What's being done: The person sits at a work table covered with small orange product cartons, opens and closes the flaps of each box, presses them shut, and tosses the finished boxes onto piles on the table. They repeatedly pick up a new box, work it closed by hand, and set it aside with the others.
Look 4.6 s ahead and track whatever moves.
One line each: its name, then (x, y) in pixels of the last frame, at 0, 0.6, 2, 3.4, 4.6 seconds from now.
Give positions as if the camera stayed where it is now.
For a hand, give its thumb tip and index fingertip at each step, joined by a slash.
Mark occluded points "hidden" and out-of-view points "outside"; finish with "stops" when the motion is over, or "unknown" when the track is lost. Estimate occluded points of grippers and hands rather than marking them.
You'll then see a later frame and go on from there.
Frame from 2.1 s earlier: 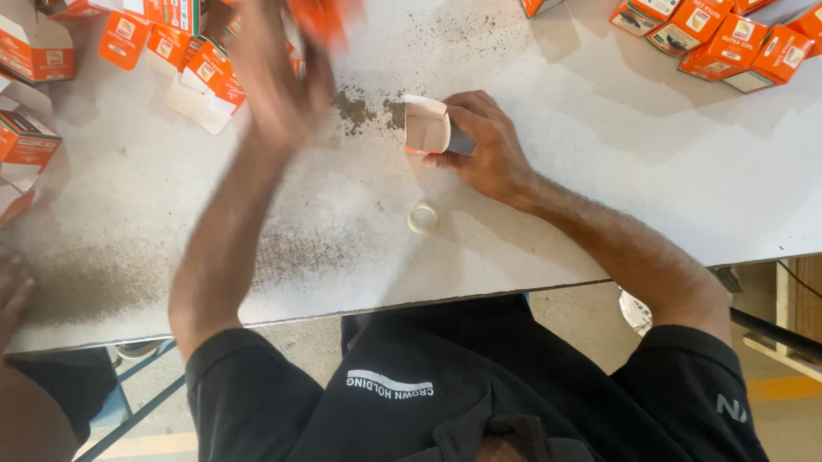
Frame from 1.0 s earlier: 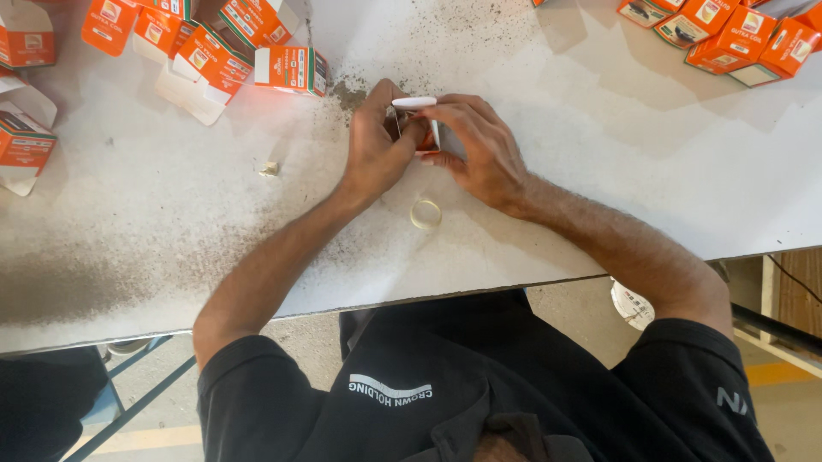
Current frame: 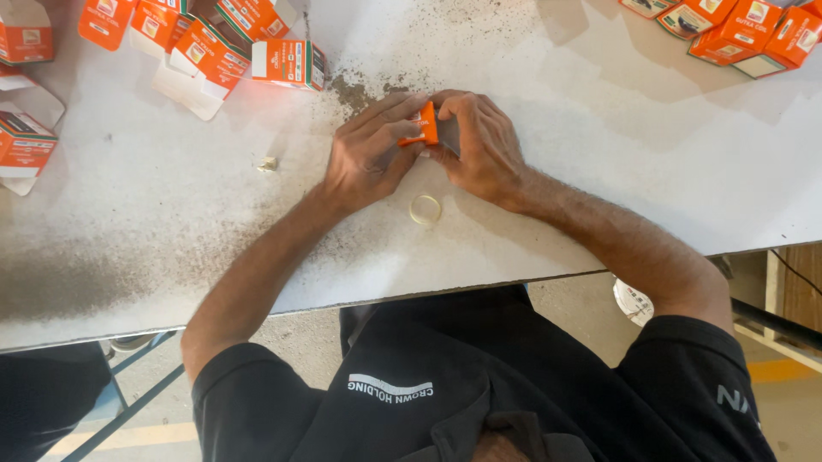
small orange carton: hidden hidden (424, 103) (411, 122) (417, 131)
orange and green pouch: hidden hidden outside (404, 122) hidden
left hand: (419, 144)/(412, 127) (421, 171)/(404, 149) (344, 42)/outside (395, 134)/(411, 113) (422, 157)/(402, 149)
right hand: (422, 151)/(446, 117) (422, 149)/(424, 105) (433, 136)/(433, 71) (422, 157)/(416, 111) (422, 154)/(446, 117)

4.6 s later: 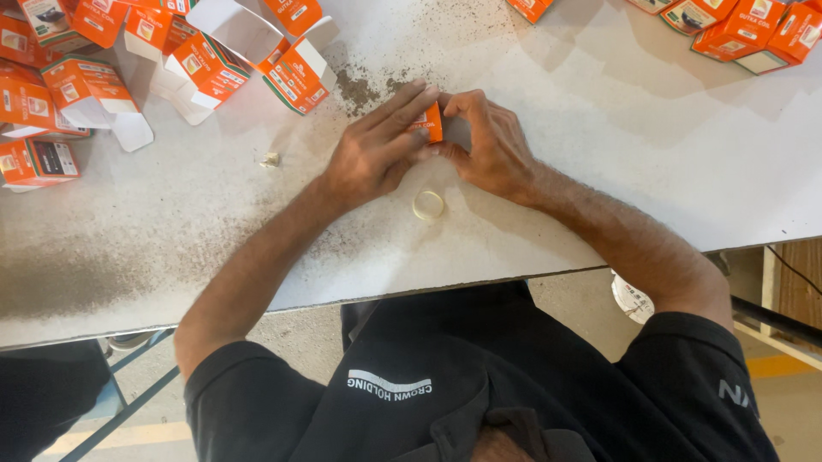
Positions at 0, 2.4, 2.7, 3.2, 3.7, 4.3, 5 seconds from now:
small orange carton: hidden (454, 33) (444, 40) (455, 53) (439, 95) (429, 106) (413, 110)
orange and green pouch: hidden hidden hidden hidden outside (427, 118) (426, 120)
left hand: (432, 150)/(412, 142) (227, 16)/outside (238, 111)/(193, 39) unknown
right hand: (431, 147)/(456, 110) (450, 68)/(476, 1) (441, 78)/(465, 9) (450, 91)/(474, 23) (441, 125)/(451, 68) (442, 139)/(436, 91) (427, 149)/(426, 84)

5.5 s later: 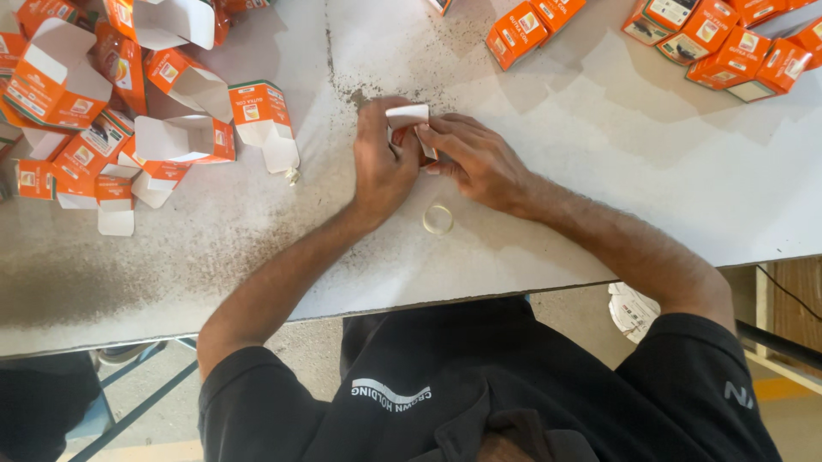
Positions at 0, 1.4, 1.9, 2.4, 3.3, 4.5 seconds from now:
small orange carton: (412, 136) (431, 133) (474, 13) hidden hidden hidden
small orange carton: hidden hidden hidden (450, 103) (435, 115) (428, 112)
left hand: (411, 132)/(405, 103) (422, 167)/(418, 143) (485, 42)/outside (329, 31)/outside (443, 136)/(447, 123) (425, 110)/(421, 88)
right hand: (428, 173)/(421, 128) (420, 155)/(425, 104) (491, 77)/(531, 17) (448, 133)/(455, 78) (442, 151)/(444, 102) (441, 141)/(444, 101)

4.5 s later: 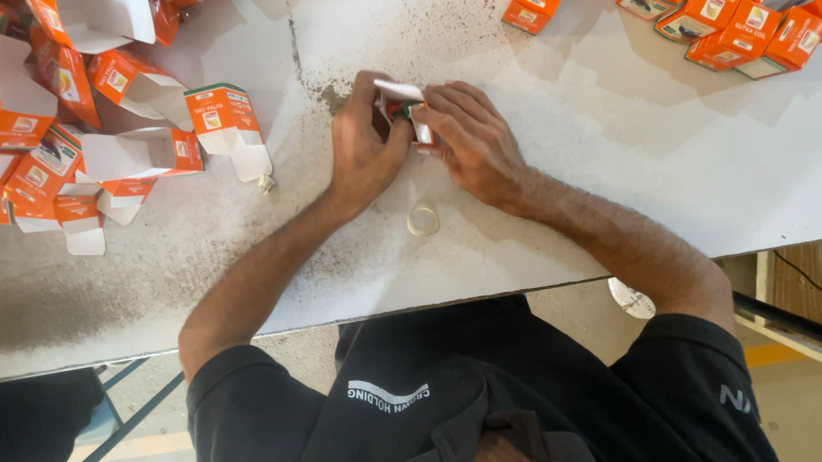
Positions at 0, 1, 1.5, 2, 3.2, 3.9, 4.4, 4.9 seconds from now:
orange and green pouch: hidden hidden hidden hidden (428, 108) (404, 94) hidden hidden
left hand: (403, 115)/(397, 92) (413, 139)/(409, 120) (417, 153)/(406, 132) outside (427, 126)/(421, 94) (416, 89)/(414, 70) (400, 89)/(402, 72) (426, 114)/(421, 101)
right hand: (422, 148)/(421, 109) (418, 143)/(443, 111) (413, 146)/(415, 77) (502, 46)/outside (433, 131)/(431, 75) (424, 130)/(421, 84) (425, 130)/(431, 98) (428, 119)/(456, 68)

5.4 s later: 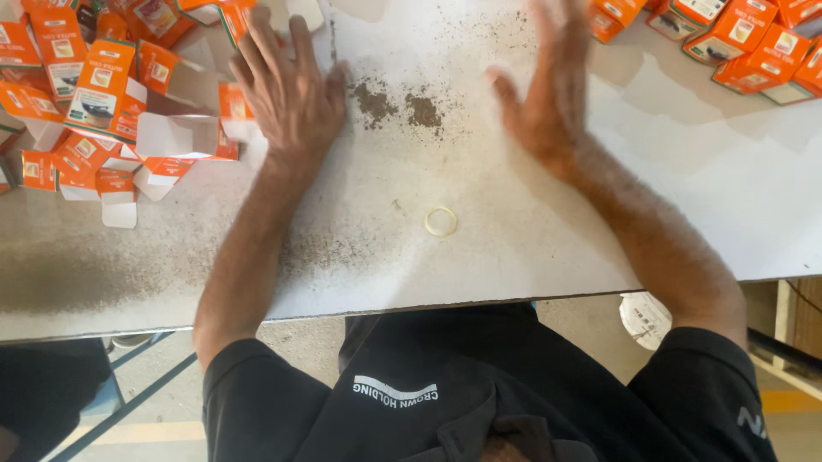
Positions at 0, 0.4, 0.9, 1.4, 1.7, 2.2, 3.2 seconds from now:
small orange carton: hidden hidden (462, 57) (446, 92) (446, 88) (440, 101) (437, 121)
small orange carton: (239, 107) (249, 98) (259, 89) stops
left hand: (344, 62)/(297, 24) (238, 31)/outside (405, 39)/(419, 27) unknown
right hand: (483, 66)/(537, 4) (456, 111)/(469, 63) (456, 98)/(494, 19) (444, 134)/(459, 76) (443, 137)/(452, 86) (439, 142)/(450, 79) (441, 142)/(467, 109)

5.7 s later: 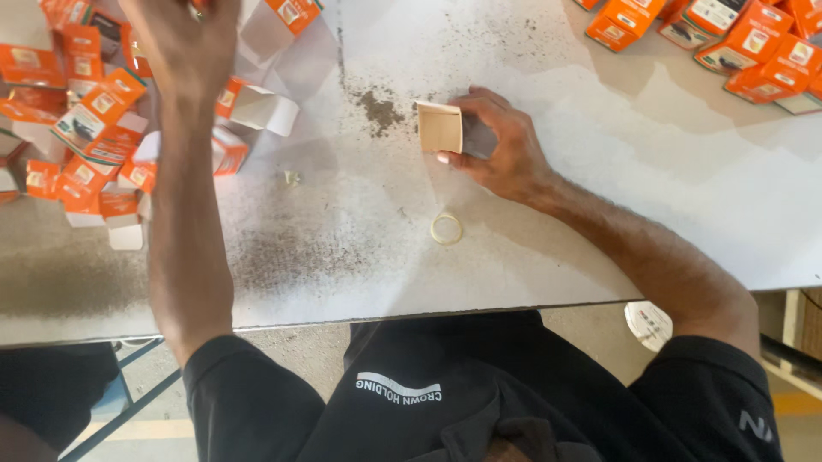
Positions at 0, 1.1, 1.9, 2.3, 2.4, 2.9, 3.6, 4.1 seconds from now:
orange and green pouch: (197, 8) (436, 133) hidden hidden hidden hidden hidden hidden
left hand: (218, 4)/outside (430, 126)/(424, 99) (432, 135)/(439, 116) (444, 151)/(438, 139) (444, 152)/(437, 141) (435, 146)/(428, 146) (334, 51)/(280, 5) unknown
right hand: (440, 156)/(449, 109) (443, 167)/(458, 104) (447, 161)/(460, 133) (447, 157)/(476, 125) (445, 158)/(469, 126) (442, 160)/(457, 141) (504, 87)/(533, 41) (476, 131)/(465, 53)

